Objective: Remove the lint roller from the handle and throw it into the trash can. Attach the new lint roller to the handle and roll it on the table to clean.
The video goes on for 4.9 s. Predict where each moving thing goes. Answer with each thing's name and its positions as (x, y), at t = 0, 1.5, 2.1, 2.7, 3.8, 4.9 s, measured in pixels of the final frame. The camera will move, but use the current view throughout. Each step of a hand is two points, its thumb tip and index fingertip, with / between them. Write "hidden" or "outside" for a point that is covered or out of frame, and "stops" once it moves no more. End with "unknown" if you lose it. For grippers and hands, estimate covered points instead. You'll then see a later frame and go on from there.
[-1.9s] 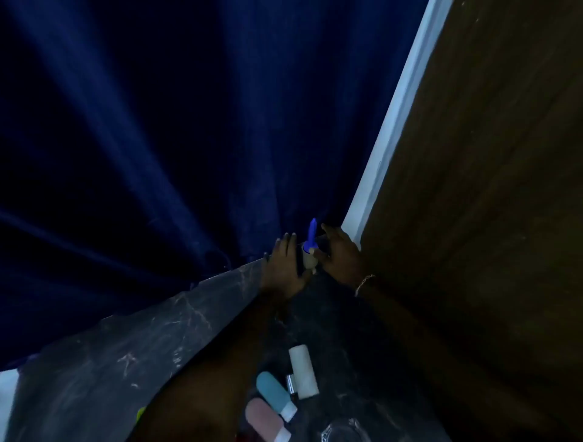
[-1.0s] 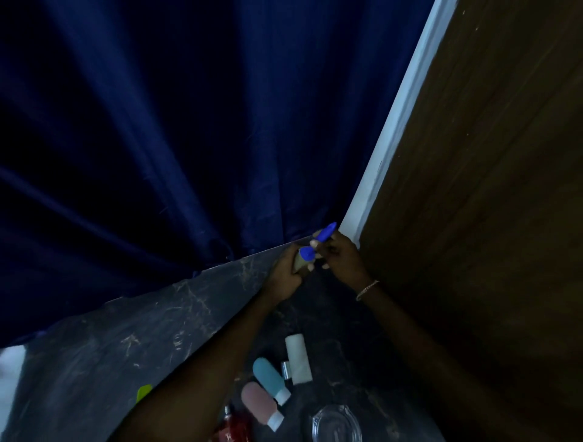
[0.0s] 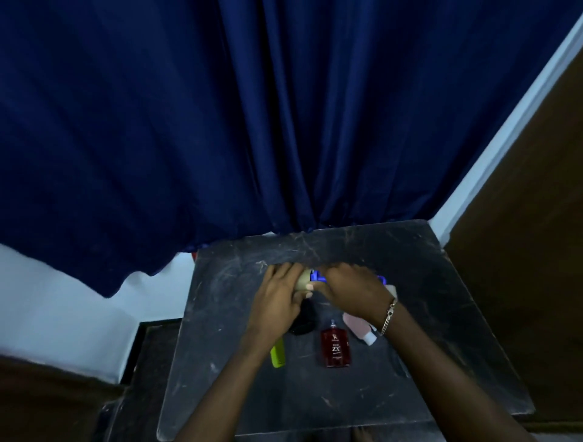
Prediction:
used brown lint roll: (302, 281) (137, 363) outside outside outside hidden
blue lint roller handle: (322, 277) (215, 319) outside outside outside (171, 389)
left hand: (306, 293)/(306, 275) (145, 378)/(130, 351) outside outside outside (147, 421)/(118, 396)
right hand: (310, 282)/(322, 272) (214, 338)/(217, 327) outside outside outside (171, 410)/(180, 407)

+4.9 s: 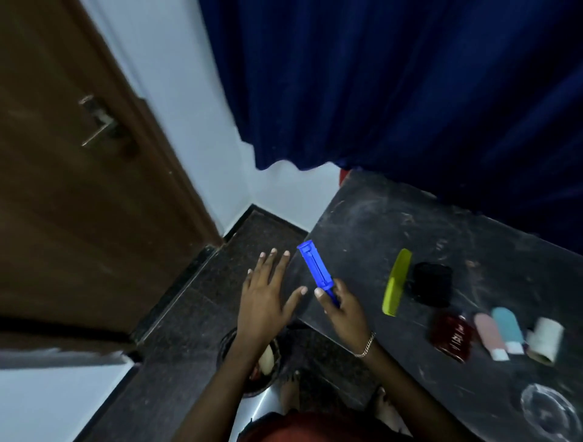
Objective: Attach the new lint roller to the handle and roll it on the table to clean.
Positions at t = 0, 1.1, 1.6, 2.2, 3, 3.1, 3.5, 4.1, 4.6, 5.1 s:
blue lint roller handle: (321, 274) outside outside outside outside outside outside outside outside (561, 305)
new white lint roll: (546, 341) (546, 341) (521, 344) (562, 335) outside outside outside outside outside (519, 282)
left hand: (303, 286)/(284, 253) (580, 365)/outside (570, 350)/(577, 355) (582, 333)/outside outside outside outside (571, 298)/outside (552, 289)/(568, 264) (545, 294)/(560, 270)
right hand: (318, 290)/(322, 292) outside outside outside outside outside outside outside outside (573, 313)/(564, 314)

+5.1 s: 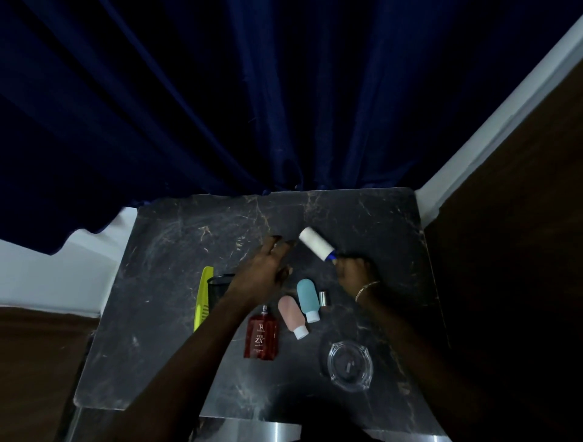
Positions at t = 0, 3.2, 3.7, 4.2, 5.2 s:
blue lint roller handle: (332, 258) hidden (335, 240) (309, 247) (382, 186)
new white lint roll: (316, 243) hidden (324, 223) (298, 244) (378, 199)
left hand: (290, 269)/(294, 238) (270, 279)/(255, 240) (277, 268)/(268, 231) (289, 256)/(299, 228) (383, 207)/(375, 193)

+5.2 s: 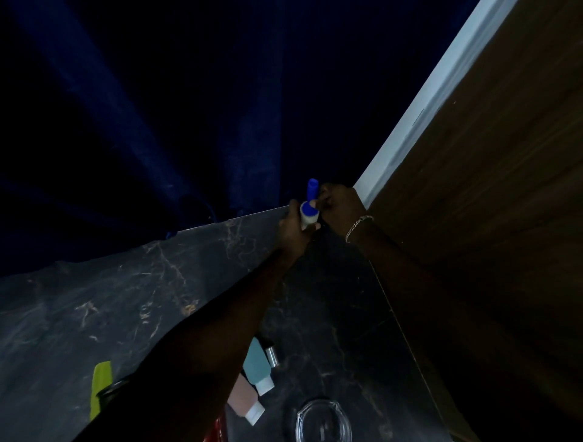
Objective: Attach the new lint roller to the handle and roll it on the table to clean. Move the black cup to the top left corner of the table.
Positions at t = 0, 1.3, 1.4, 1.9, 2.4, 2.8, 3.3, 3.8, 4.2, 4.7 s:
black cup: hidden hidden hidden (110, 438) (110, 438) (110, 438) (110, 422) outside outside outside
left hand: (317, 226)/(304, 211) (289, 242)/(272, 213) (286, 253)/(270, 220) (229, 365)/(208, 311) outside/(112, 418) outside/(77, 420) (111, 423)/(105, 401) outside outside outside
right hand: (317, 203)/(320, 204) (324, 222)/(334, 199) (320, 231)/(330, 204) (260, 340)/(271, 287) (190, 436)/(197, 374) (131, 432)/(153, 381) (124, 416)/(143, 394) outside/(24, 397) outside outside

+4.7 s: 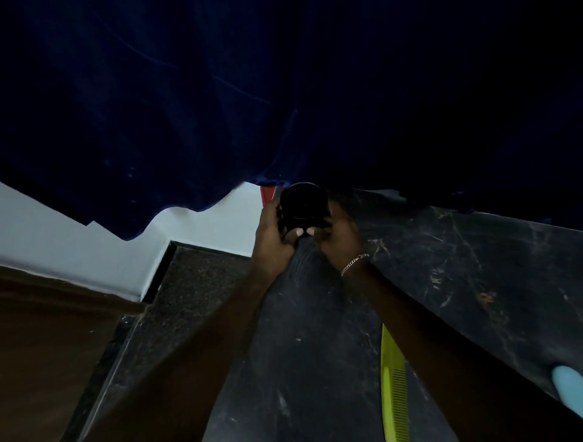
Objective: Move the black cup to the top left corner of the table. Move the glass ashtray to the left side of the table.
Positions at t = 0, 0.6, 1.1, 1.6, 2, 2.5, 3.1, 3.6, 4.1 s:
left hand: (299, 231)/(285, 197) (297, 228)/(282, 196) (296, 233)/(283, 202) (294, 256)/(266, 226) (353, 335)/(329, 274) outside/(494, 381) outside outside outside
right hand: (313, 231)/(321, 200) (309, 232)/(320, 209) (314, 235)/(320, 210) (321, 266)/(352, 217) (386, 330)/(424, 270) outside outside outside outside

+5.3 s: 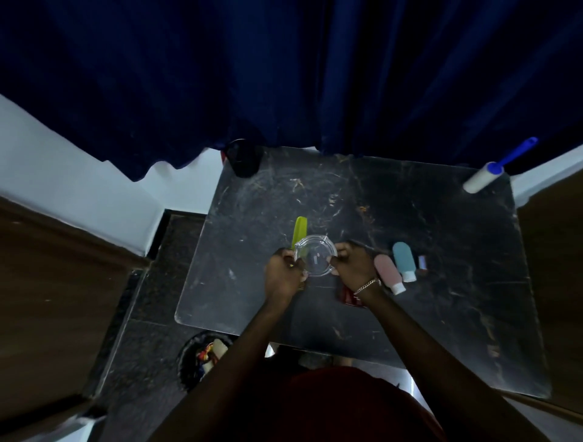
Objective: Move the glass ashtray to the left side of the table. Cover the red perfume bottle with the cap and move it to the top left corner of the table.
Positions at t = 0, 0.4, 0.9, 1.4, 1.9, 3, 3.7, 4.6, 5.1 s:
glass ashtray: (316, 255) (269, 233) (241, 214) (232, 200) stops
red perfume bottle: (351, 294) (351, 294) (351, 294) (351, 294) (351, 294) (351, 294) (361, 285) (373, 281) (377, 282)
left hand: (299, 264)/(300, 260) (254, 241)/(254, 238) (226, 224)/(227, 220) (221, 210)/(222, 207) (220, 207)/(222, 206) (279, 253)/(278, 227) (354, 285)/(341, 270) (381, 283)/(367, 279) (384, 287)/(371, 277)
right hand: (329, 260)/(329, 254) (282, 237)/(285, 230) (252, 214)/(254, 209) (246, 205)/(242, 199) (244, 200)/(241, 195) (297, 257)/(313, 232) (371, 299)/(375, 292) (430, 269)/(429, 260) (431, 275)/(435, 264)

